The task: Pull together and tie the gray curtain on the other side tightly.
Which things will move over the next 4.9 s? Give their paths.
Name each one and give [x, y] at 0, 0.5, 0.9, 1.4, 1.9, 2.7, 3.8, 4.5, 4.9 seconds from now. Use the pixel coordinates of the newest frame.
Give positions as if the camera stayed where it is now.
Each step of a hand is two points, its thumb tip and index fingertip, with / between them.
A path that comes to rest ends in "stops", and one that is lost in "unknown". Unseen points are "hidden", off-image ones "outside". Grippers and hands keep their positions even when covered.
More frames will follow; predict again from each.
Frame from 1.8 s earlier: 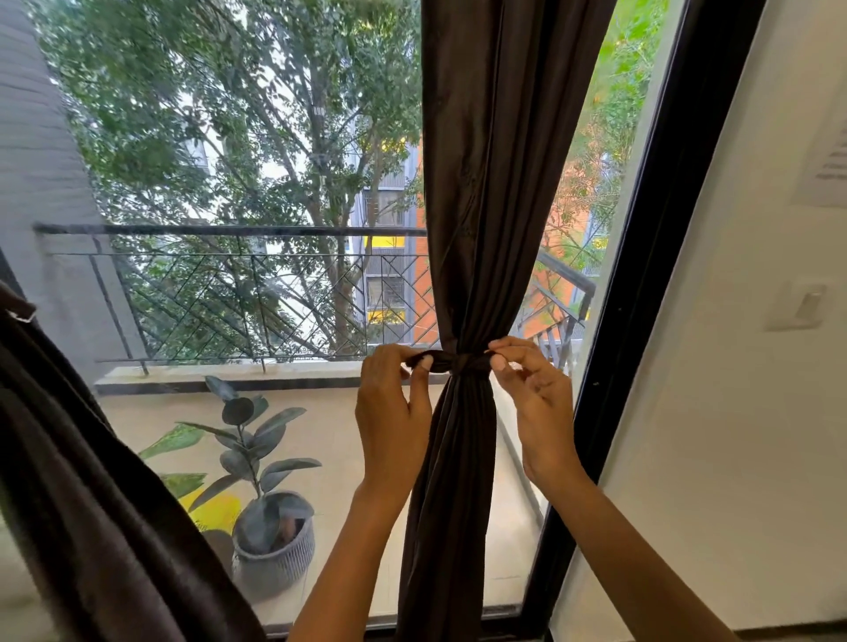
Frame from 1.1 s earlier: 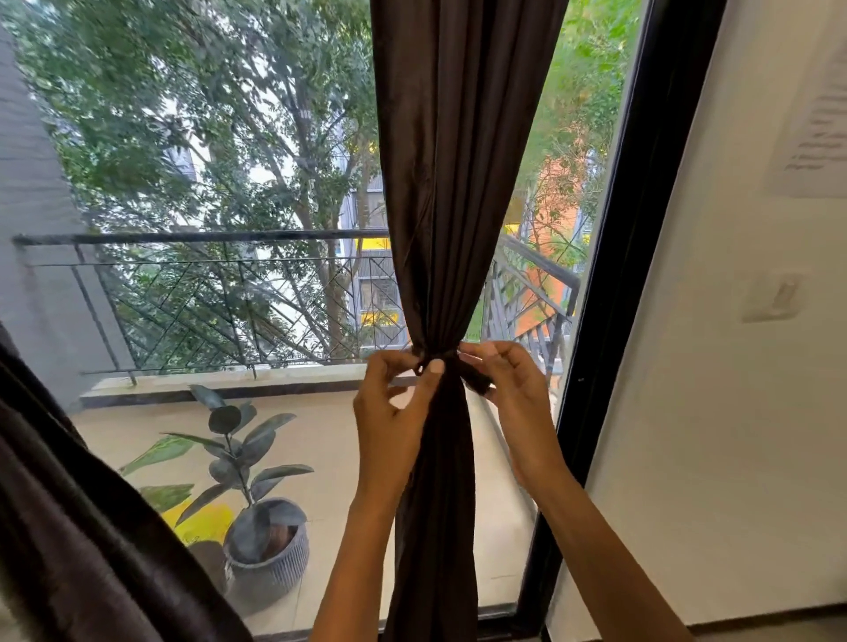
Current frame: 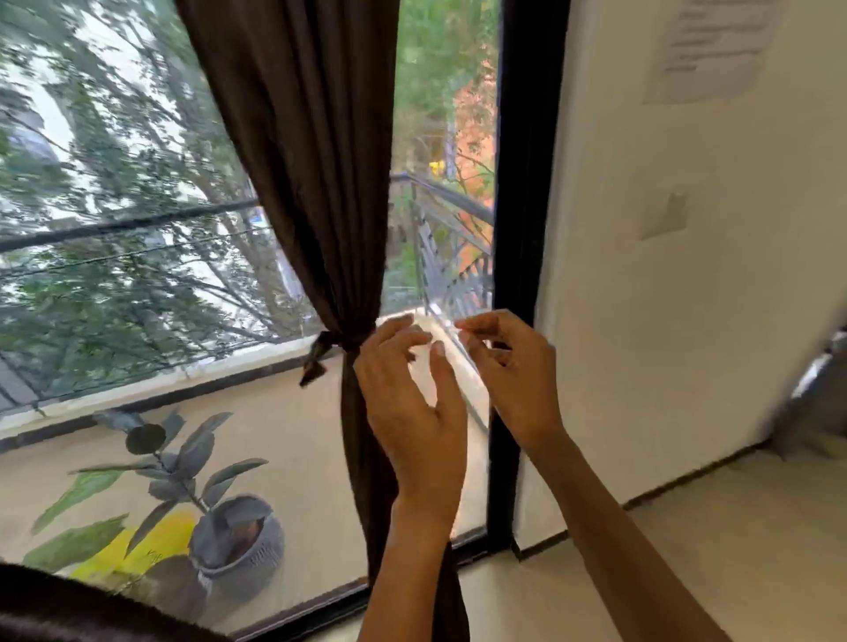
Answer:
left hand: [431, 344]/[426, 337] [792, 320]/[800, 309] outside outside outside outside outside outside outside
right hand: [464, 332]/[460, 326] [846, 309]/[845, 301] outside outside outside outside outside outside outside

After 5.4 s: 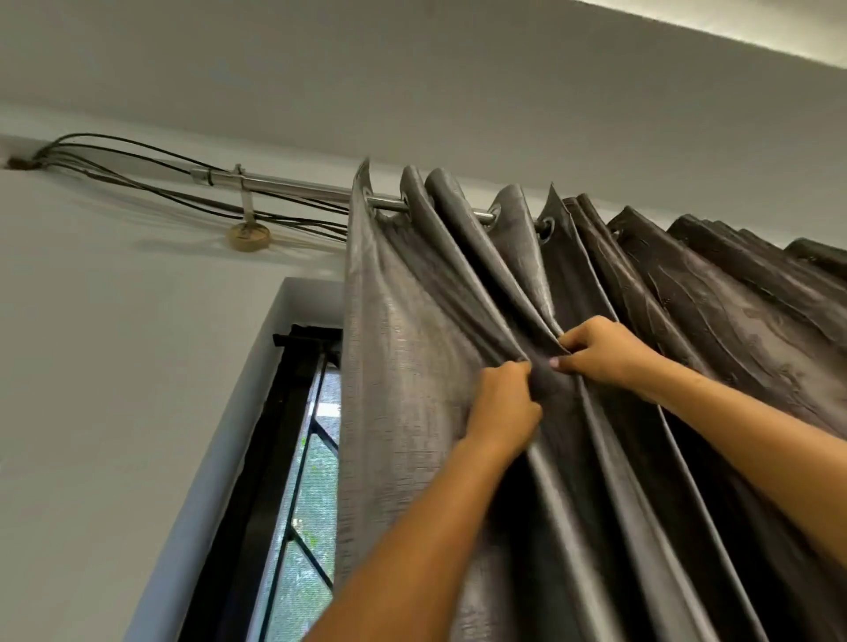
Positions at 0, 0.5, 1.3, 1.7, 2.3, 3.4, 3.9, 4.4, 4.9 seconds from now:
gray textured curtain: [516, 450] [465, 445] [406, 443] [479, 450] [392, 463] outside outside outside hidden
left hand: [525, 397]/[535, 381] [393, 376]/[381, 334] [336, 395]/[327, 400] [428, 392]/[423, 389] [363, 456]/[356, 455] unknown
right hand: [549, 365]/[568, 370] [501, 371]/[537, 313] [387, 360]/[430, 304] [450, 389]/[527, 342] [399, 408]/[396, 410] unknown

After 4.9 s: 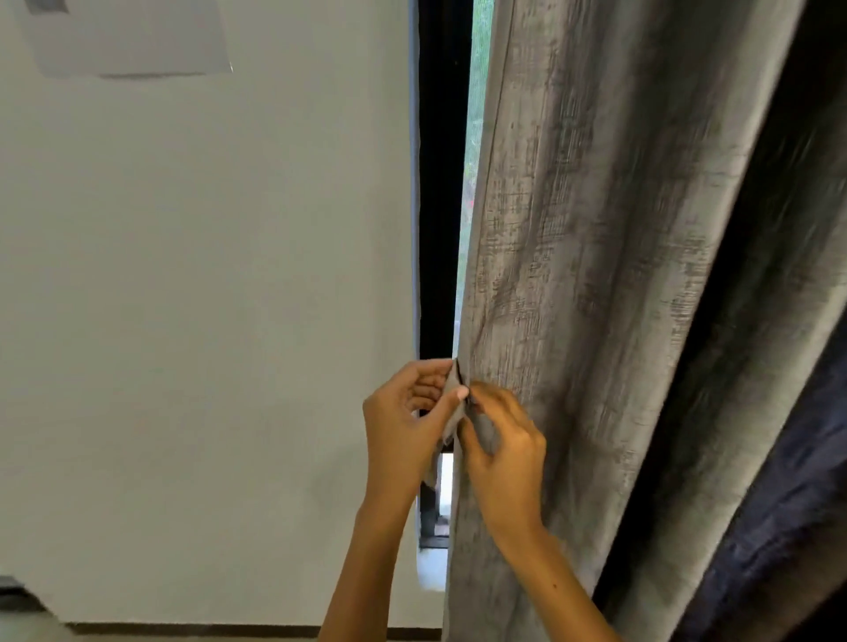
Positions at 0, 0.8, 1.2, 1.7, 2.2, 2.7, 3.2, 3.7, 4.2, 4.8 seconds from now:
gray textured curtain: [596, 318] [562, 319] [543, 306] [529, 319] [515, 328] [517, 330] [520, 312] [525, 302] [530, 290] [568, 314]
gray fabric tieback: [451, 404] [407, 386] [349, 446] [410, 347] [423, 350] [406, 348] [407, 350] [408, 352] [409, 355] [437, 363]
left hand: [464, 389]/[452, 360] [423, 366]/[421, 375] [422, 369]/[428, 352] [419, 355]/[424, 351] [430, 361]/[435, 353] [418, 363]/[419, 351] [399, 358]/[402, 348] [400, 359]/[404, 350] [417, 369]/[418, 355] [443, 383]/[443, 360]
right hand: [459, 413]/[465, 380] [448, 366]/[500, 328] [437, 388]/[434, 371] [484, 375]/[538, 344] [461, 386]/[460, 368] [419, 392]/[426, 360] [433, 350]/[460, 318] [431, 341]/[453, 314] [465, 366]/[473, 377] [453, 393]/[452, 375]

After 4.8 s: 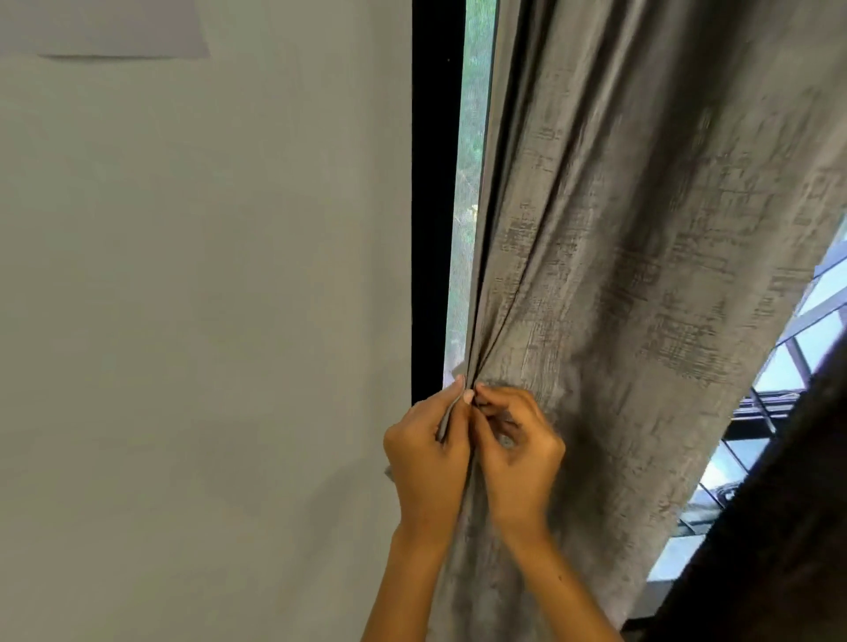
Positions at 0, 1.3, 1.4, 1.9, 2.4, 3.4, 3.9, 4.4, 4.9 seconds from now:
gray textured curtain: [596, 318] [593, 330] [593, 332] [594, 336] [591, 327] [582, 302] [576, 290] [568, 285] [631, 306]
gray fabric tieback: [458, 375] [470, 368] [468, 368] [469, 367] [467, 363] hidden hidden [360, 453] [490, 372]
left hand: [465, 395]/[464, 371] [496, 392]/[492, 372] [498, 388]/[494, 371] [490, 384]/[492, 369] [485, 383]/[486, 372] [448, 377]/[450, 377] [442, 375]/[442, 376] [444, 384]/[442, 380] [516, 406]/[518, 384]
right hand: [474, 405]/[473, 386] [485, 419]/[483, 390] [481, 423]/[475, 387] [529, 400]/[526, 425] [495, 424]/[489, 370] [491, 381]/[510, 347] [482, 376]/[504, 340] [503, 382]/[511, 400] [511, 403]/[502, 383]

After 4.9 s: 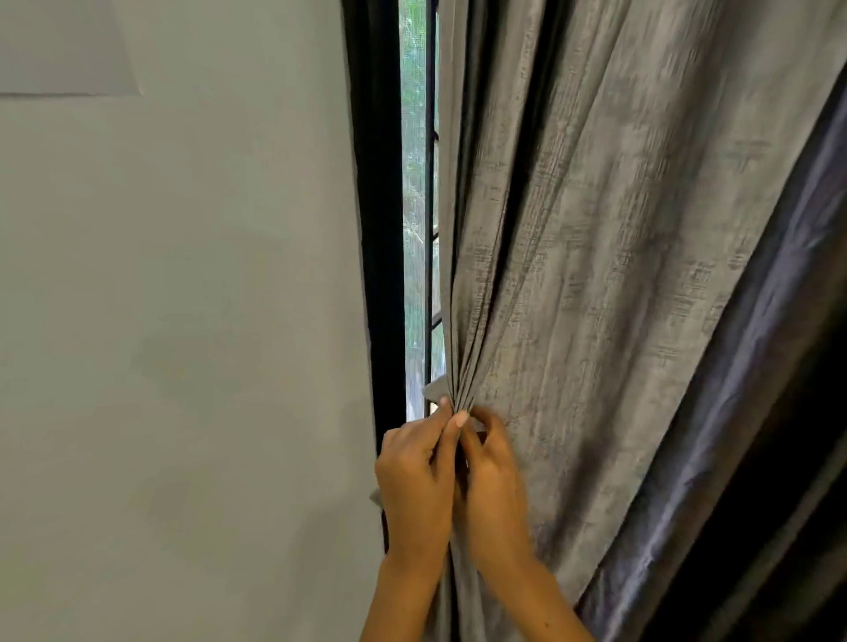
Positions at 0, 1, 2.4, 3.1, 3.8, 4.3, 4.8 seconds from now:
gray textured curtain: [562, 318] [540, 307] [494, 333] [499, 321] [492, 311] stops
gray fabric tieback: [437, 389] hidden [443, 383] [447, 377] hidden hidden [497, 400]
left hand: [464, 421]/[464, 399] [443, 407]/[442, 388] [456, 399]/[464, 400] [477, 405]/[473, 382] [476, 406]/[473, 408] [467, 398]/[458, 405] [478, 398]/[463, 409]
right hand: [460, 419]/[453, 400] [477, 404]/[550, 348] [499, 388]/[526, 357] [477, 423]/[470, 403] [467, 455]/[461, 423] [487, 426]/[510, 384] [466, 449]/[464, 414]

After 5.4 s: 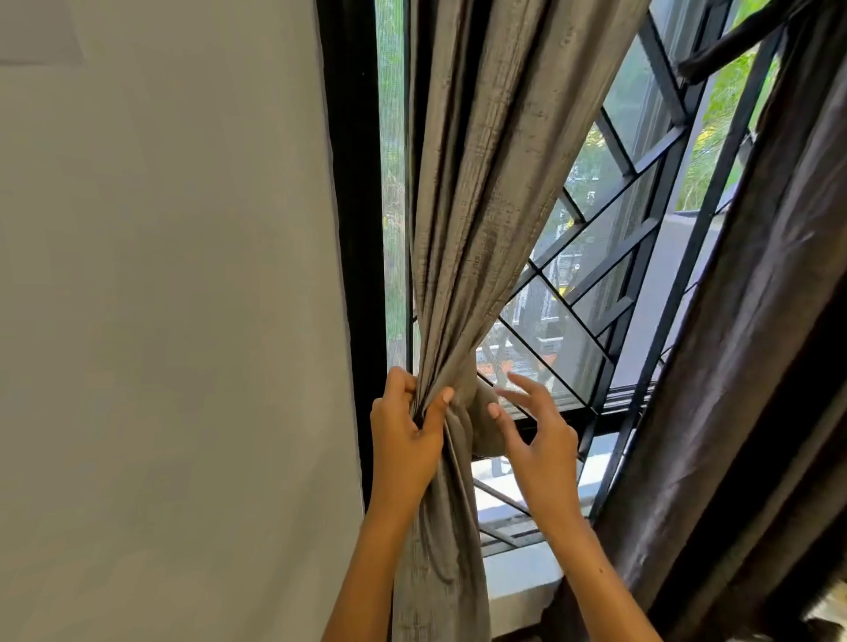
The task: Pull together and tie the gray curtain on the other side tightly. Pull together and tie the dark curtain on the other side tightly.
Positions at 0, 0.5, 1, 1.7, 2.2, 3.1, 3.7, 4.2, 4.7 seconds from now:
gray textured curtain: [461, 304] [481, 298] [460, 294] [473, 304] [492, 290] [492, 292] [499, 297] [510, 297] [502, 290]
gray fabric tieback: [487, 424] [444, 406] [436, 406] [472, 400] [499, 382] [483, 388] [486, 388] [492, 393] [486, 380]
left hand: [449, 380]/[426, 400] [463, 404]/[460, 391] [431, 389]/[436, 385] [445, 399]/[448, 378] [483, 393]/[484, 381] [466, 385]/[460, 342] [468, 376]/[463, 338] [471, 392]/[466, 378] [439, 375]/[433, 382]
right hand: [490, 406]/[503, 377] [466, 394]/[462, 377] [441, 445]/[444, 380] [494, 392]/[480, 379] [507, 387]/[504, 357] [491, 406]/[482, 389] [487, 411]/[492, 400] [510, 405]/[517, 387] [525, 390]/[533, 387]

